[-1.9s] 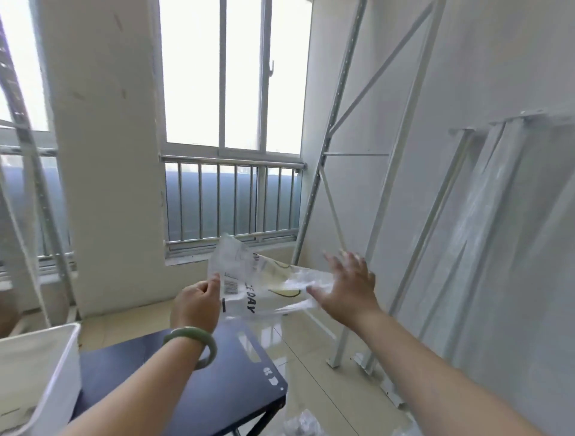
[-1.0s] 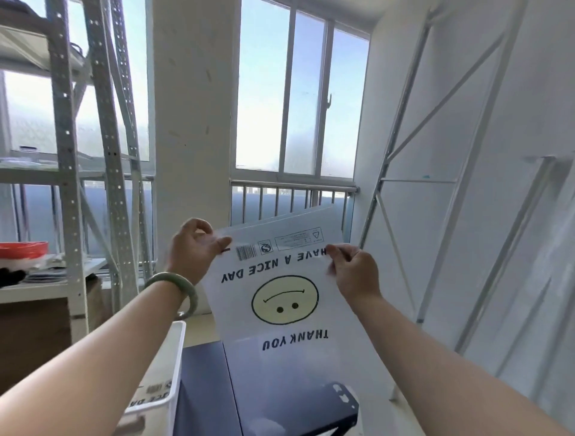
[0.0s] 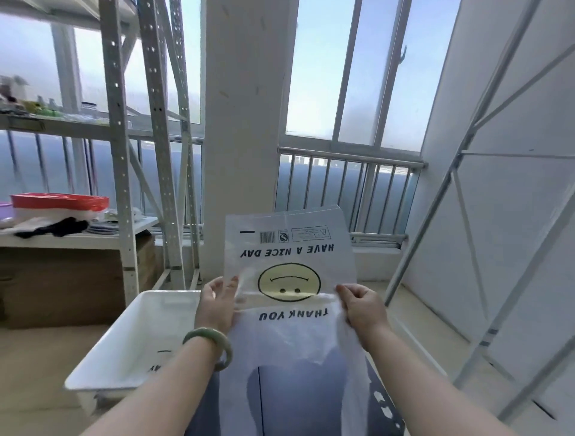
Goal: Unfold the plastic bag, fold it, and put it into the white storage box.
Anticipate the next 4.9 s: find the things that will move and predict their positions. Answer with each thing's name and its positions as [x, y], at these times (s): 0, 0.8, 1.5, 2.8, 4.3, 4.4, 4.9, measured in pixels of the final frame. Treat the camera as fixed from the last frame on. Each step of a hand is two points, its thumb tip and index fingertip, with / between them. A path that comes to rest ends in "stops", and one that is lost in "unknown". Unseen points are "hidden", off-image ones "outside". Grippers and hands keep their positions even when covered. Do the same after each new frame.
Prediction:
translucent smiley-face plastic bag: [288, 292] [294, 359] [298, 367] [291, 372] [293, 360] [294, 362] [296, 364]
left hand: [237, 274]/[228, 277] [243, 366]/[249, 365] [244, 380]/[268, 375] [241, 384]/[244, 350] [281, 402]/[297, 402] [277, 403]/[298, 398] [267, 398]/[292, 393]
right hand: [339, 286]/[334, 291] [339, 370]/[334, 362] [350, 397]/[339, 371] [337, 374]/[350, 390] [290, 379]/[296, 356] [302, 378]/[311, 355] [363, 376]/[378, 364]

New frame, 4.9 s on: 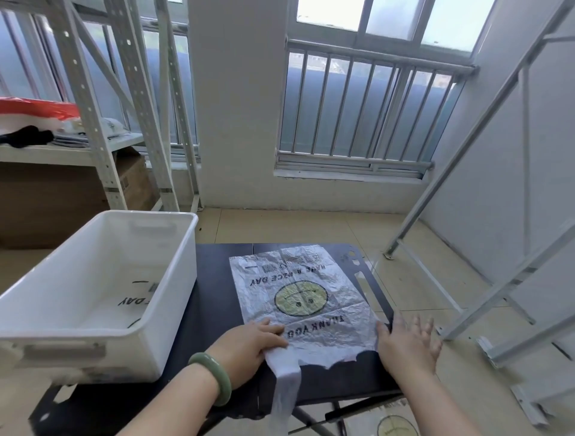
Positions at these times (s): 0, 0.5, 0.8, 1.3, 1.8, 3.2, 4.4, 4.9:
translucent smiley-face plastic bag: [301, 301] [293, 298] [295, 310] [296, 317] [288, 307] [293, 293] [277, 307] [278, 314]
left hand: [264, 339]/[294, 334] [249, 310]/[243, 323] [245, 303]/[247, 300] [245, 314]/[239, 283] [306, 340]/[315, 326] [271, 310]/[288, 307] [270, 324]/[276, 298] [260, 328]/[258, 300]
right hand: [382, 317]/[400, 304] [353, 339]/[342, 314] [349, 312]/[351, 309] [356, 302]/[364, 328] [343, 311]/[362, 303] [364, 277]/[361, 278] [281, 321]/[288, 294] [309, 311]/[323, 291]

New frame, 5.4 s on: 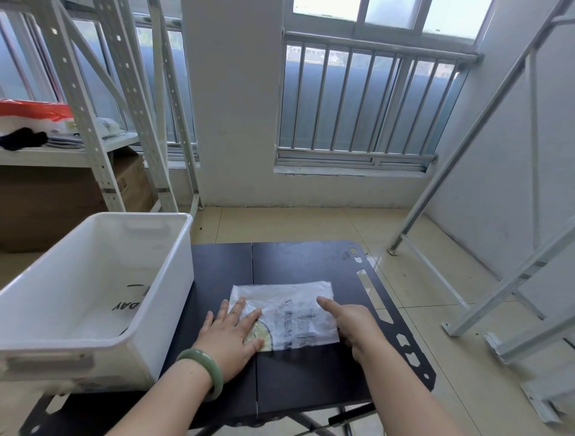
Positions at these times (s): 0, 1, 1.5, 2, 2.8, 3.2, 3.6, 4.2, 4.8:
translucent smiley-face plastic bag: [286, 316] [296, 294] [232, 229] [52, 222] [90, 311] stops
left hand: [260, 333]/[259, 302] [262, 276]/[261, 277] [172, 220]/[165, 222] [21, 259]/[27, 232] [70, 273]/[71, 280] [197, 288]/[195, 254] [357, 280]/[356, 255] [502, 405]/[516, 381] outside
right hand: [316, 298]/[324, 313] [334, 296]/[338, 277] [308, 238]/[308, 219] [173, 188]/[153, 172] [132, 249]/[140, 243] [195, 223]/[188, 204] [366, 248]/[361, 236] [557, 405]/[550, 394] outside/[491, 428]

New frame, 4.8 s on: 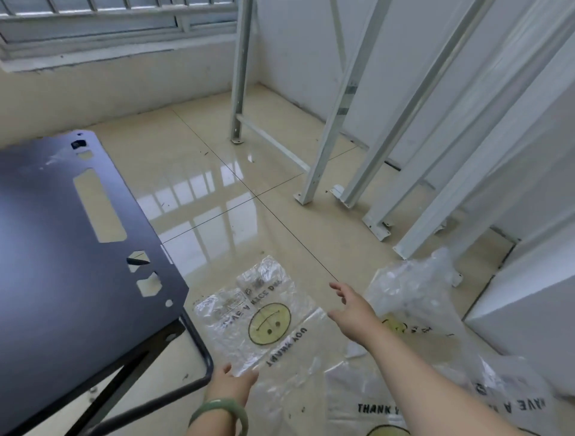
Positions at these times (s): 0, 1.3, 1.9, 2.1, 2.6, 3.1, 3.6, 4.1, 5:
translucent smiley-face plastic bag: [270, 325] [285, 341] [325, 302] [314, 229] hidden hidden hidden outside outside
left hand: [259, 373]/[229, 367] [271, 329]/[266, 339] [319, 285]/[314, 280] [292, 205]/[284, 215] unknown
right hand: [331, 307]/[330, 280] [318, 332]/[316, 318] [348, 252]/[350, 254] [398, 178]/[391, 183] unknown

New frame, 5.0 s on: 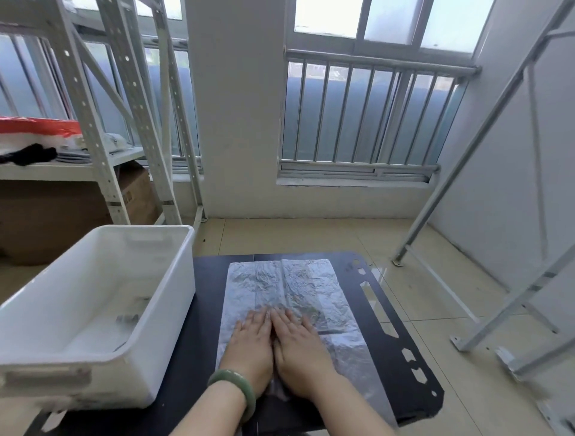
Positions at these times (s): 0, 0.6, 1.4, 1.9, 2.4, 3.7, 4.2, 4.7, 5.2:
translucent smiley-face plastic bag: [287, 310] [289, 325] [292, 331] [295, 333] [295, 325] [296, 311] [276, 292] [292, 344] [287, 348]
left hand: [270, 332]/[267, 299] [256, 344]/[242, 305] [253, 361]/[236, 318] [249, 359]/[232, 313] [258, 328]/[240, 295] [289, 313]/[296, 292] [255, 288]/[259, 299] [251, 345]/[236, 303] [232, 345]/[256, 327]
right hand: [269, 330]/[273, 302] [334, 325]/[345, 299] [342, 348]/[360, 314] [337, 350]/[363, 337] [334, 334]/[344, 310] [342, 282]/[344, 275] [326, 296]/[363, 271] [351, 337]/[354, 323] [294, 353]/[283, 322]

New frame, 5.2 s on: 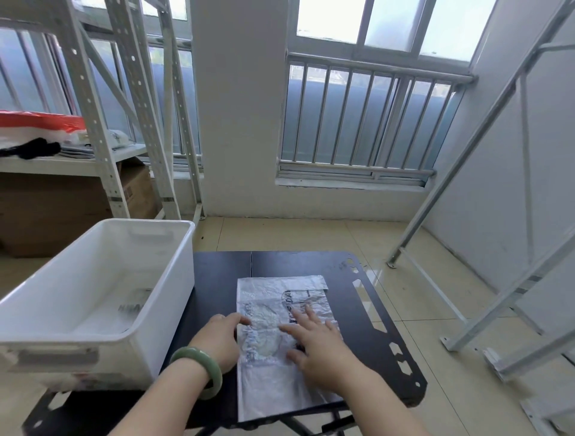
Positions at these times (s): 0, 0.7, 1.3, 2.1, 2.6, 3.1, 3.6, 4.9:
translucent smiley-face plastic bag: [280, 340] [282, 326] [289, 330] [287, 312] [284, 318] [288, 319] [290, 311] [287, 314]
left hand: [229, 336]/[252, 319] [257, 380]/[278, 353] [252, 348]/[278, 333] [244, 309]/[248, 311] [250, 326]/[236, 279] [252, 321]/[260, 300] [260, 329]/[265, 303] [255, 313]/[226, 297]
right hand: [287, 344]/[277, 316] [266, 339]/[277, 306] [305, 330]/[311, 299] [316, 322]/[324, 297] [319, 320]/[337, 285] [330, 306]/[344, 297] [260, 331]/[265, 303] [312, 327]/[320, 296]

